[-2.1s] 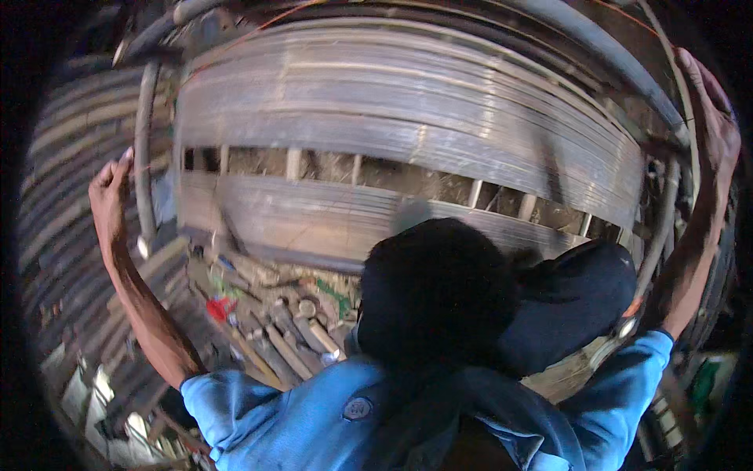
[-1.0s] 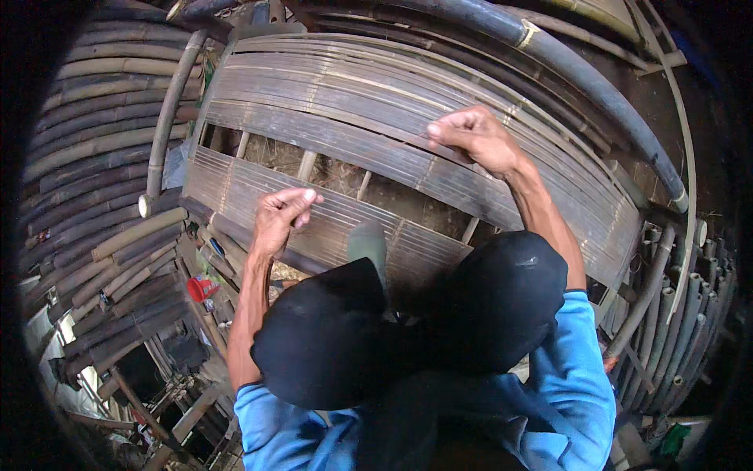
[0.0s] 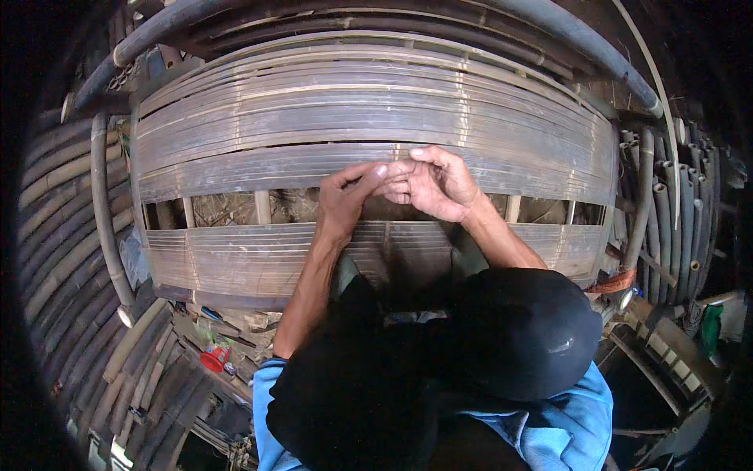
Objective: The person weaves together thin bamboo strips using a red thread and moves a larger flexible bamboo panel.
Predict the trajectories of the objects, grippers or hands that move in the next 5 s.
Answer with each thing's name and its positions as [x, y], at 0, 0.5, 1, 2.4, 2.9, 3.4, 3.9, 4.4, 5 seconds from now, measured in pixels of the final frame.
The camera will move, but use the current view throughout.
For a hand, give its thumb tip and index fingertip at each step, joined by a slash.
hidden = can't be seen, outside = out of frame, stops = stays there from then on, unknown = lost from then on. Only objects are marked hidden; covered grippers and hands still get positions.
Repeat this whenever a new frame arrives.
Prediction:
red thread: [394, 167] [375, 190] [363, 195] [369, 183] [367, 195] [371, 191] [371, 193] [357, 208] [369, 155]
left hand: [380, 174]/[383, 167] [364, 175]/[371, 176] [330, 158]/[344, 152] [365, 170]/[369, 167] [355, 169]/[361, 165] [367, 195]/[372, 196] [367, 199]/[369, 201] [278, 201]/[278, 200] [192, 253]/[190, 257]
right hand: [412, 148]/[375, 171] [389, 199]/[381, 196] [385, 211]/[377, 208] [378, 191]/[378, 187] [378, 203]/[376, 196] [379, 187]/[367, 168] [377, 195]/[365, 185] [383, 184]/[386, 183] [362, 119]/[356, 116]

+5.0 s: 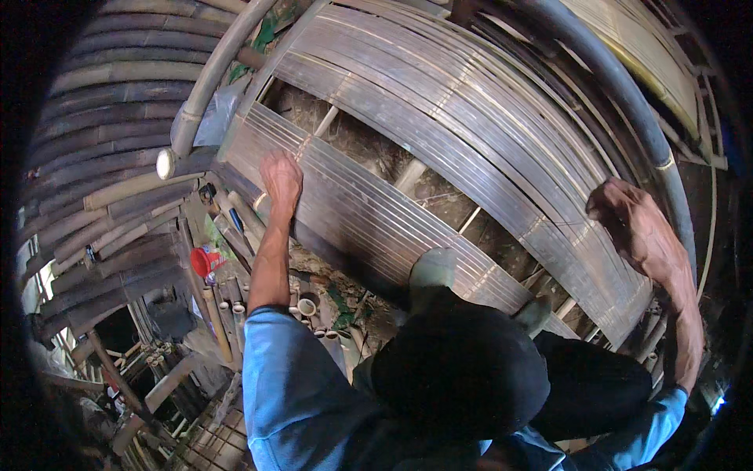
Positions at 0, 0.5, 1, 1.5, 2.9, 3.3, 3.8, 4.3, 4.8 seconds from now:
red thread: [565, 224] [361, 142] [411, 118] [436, 117] [416, 151] [407, 149] [384, 159] stops
left hand: [288, 156]/[282, 157] [273, 160]/[265, 179] [352, 124]/[372, 127] [413, 121]/[402, 103] [404, 153]/[402, 150] [401, 158]/[395, 147] [379, 154]/[381, 137] [382, 159]/[366, 128] [377, 165]/[371, 145]
right hand: [603, 214]/[601, 208] [461, 124]/[467, 123] [461, 115]/[458, 114] [467, 119]/[465, 109] [434, 149]/[425, 127] [428, 153]/[425, 136] [400, 160]/[396, 157] [396, 157]/[394, 146] [397, 158]/[395, 146]

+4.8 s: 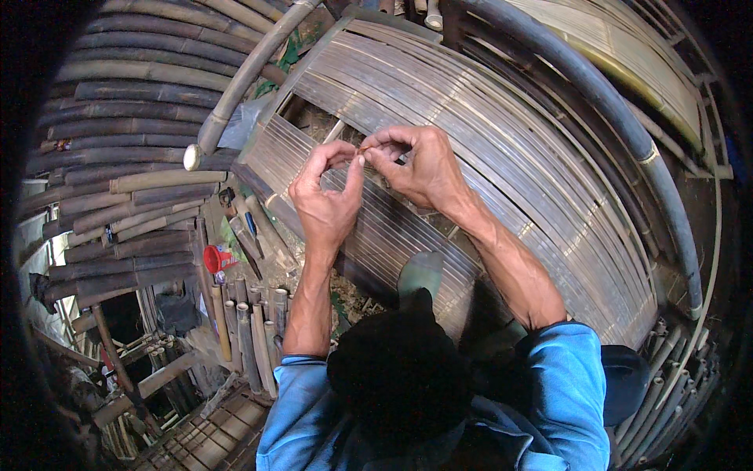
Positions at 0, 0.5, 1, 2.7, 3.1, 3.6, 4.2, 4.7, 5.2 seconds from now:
red thread: [360, 152] [366, 151] [364, 143] [380, 153] [375, 151] [376, 165] [371, 158] [368, 158] [354, 166]
left hand: [356, 161]/[351, 144] [358, 158]/[357, 149] [347, 149]/[350, 143] [367, 160]/[366, 156] [374, 168]/[375, 153] [376, 170]/[364, 150] [369, 164]/[357, 150] [372, 185]/[348, 168] [290, 193]/[324, 220]
right hand: [372, 155]/[372, 147] [371, 158]/[382, 129] [382, 152]/[410, 168] [400, 148]/[394, 155] [379, 168]/[382, 161] [381, 166]/[380, 160] [381, 168]/[383, 160] [379, 159]/[378, 153] [363, 169]/[360, 163]

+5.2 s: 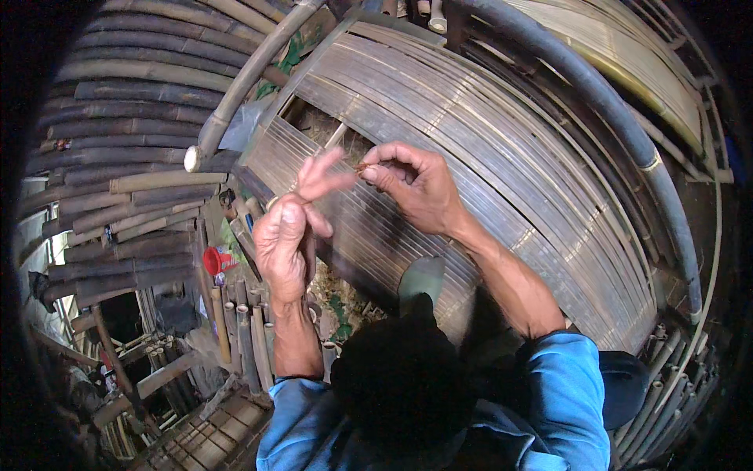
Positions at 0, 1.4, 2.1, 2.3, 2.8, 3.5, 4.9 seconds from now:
red thread: [358, 172] [304, 173] hidden hidden hidden [309, 166] [335, 139]
long thin bamboo strip: [368, 137] [456, 199] [463, 221] [444, 239] [436, 241] [455, 246] [353, 166]
left hand: [295, 200]/[328, 228] [365, 172]/[358, 159] [362, 139]/[364, 146] [346, 155]/[348, 165] [308, 172]/[300, 169] [293, 180]/[289, 184] [337, 138]/[338, 133]
right hand: [367, 176]/[364, 169] [453, 212]/[448, 199] [518, 259]/[525, 256] [490, 271]/[498, 266] [478, 277]/[480, 273] [485, 267]/[494, 273] [349, 149]/[347, 152]

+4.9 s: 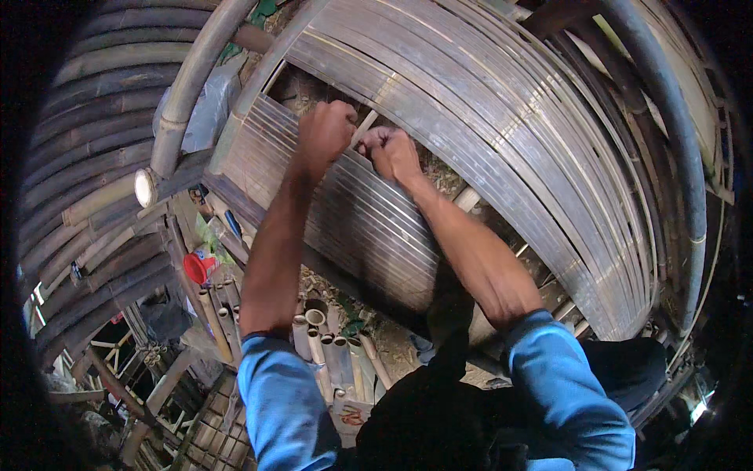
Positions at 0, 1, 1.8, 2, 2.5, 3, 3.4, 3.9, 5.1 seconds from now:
red thread: [356, 132] [412, 165] [326, 171] [319, 192] [284, 233] [325, 172] [386, 174] [360, 204] [329, 163]
left hand: [354, 125]/[353, 116] [161, 315]/[156, 317] [315, 209]/[285, 206] [305, 222]/[295, 226] [233, 304]/[224, 300] [310, 191]/[296, 182] [361, 163]/[372, 169] [392, 266]/[393, 247] [269, 155]/[275, 168]
right hand: [372, 142]/[368, 143] [502, 118]/[496, 115] [403, 185]/[405, 184] [400, 184]/[407, 186] [400, 182]/[408, 192] [397, 181]/[404, 182] [399, 182]/[404, 185] [398, 182]/[402, 185] [363, 157]/[370, 153]

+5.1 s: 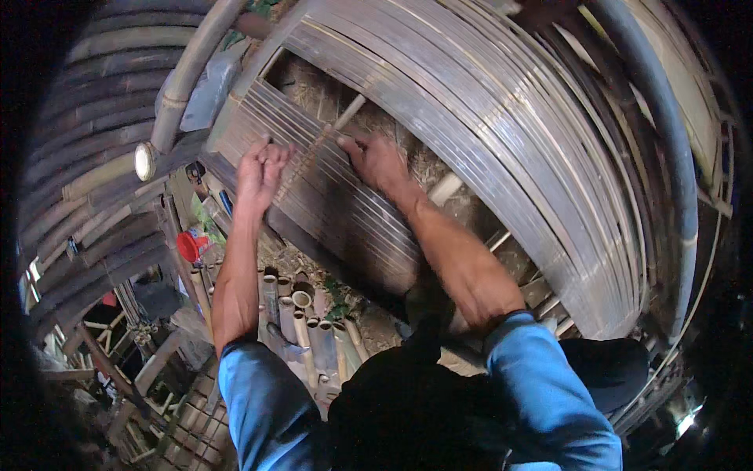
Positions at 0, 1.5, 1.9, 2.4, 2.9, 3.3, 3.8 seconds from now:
red thread: [313, 144] [363, 223] [471, 219] [482, 229] [481, 227] [488, 226] [501, 254]
left hand: [259, 136]/[263, 149] [351, 222]/[353, 230] [450, 205]/[458, 198] [470, 214]/[470, 211] [474, 214]/[470, 206] [474, 220]/[473, 205] [473, 263]/[486, 236]
right hand: [347, 140]/[355, 137] [492, 256]/[484, 255] [486, 248]/[487, 226] [492, 246]/[487, 244] [482, 244]/[490, 221] [504, 259]/[501, 261] [522, 271]/[516, 261]

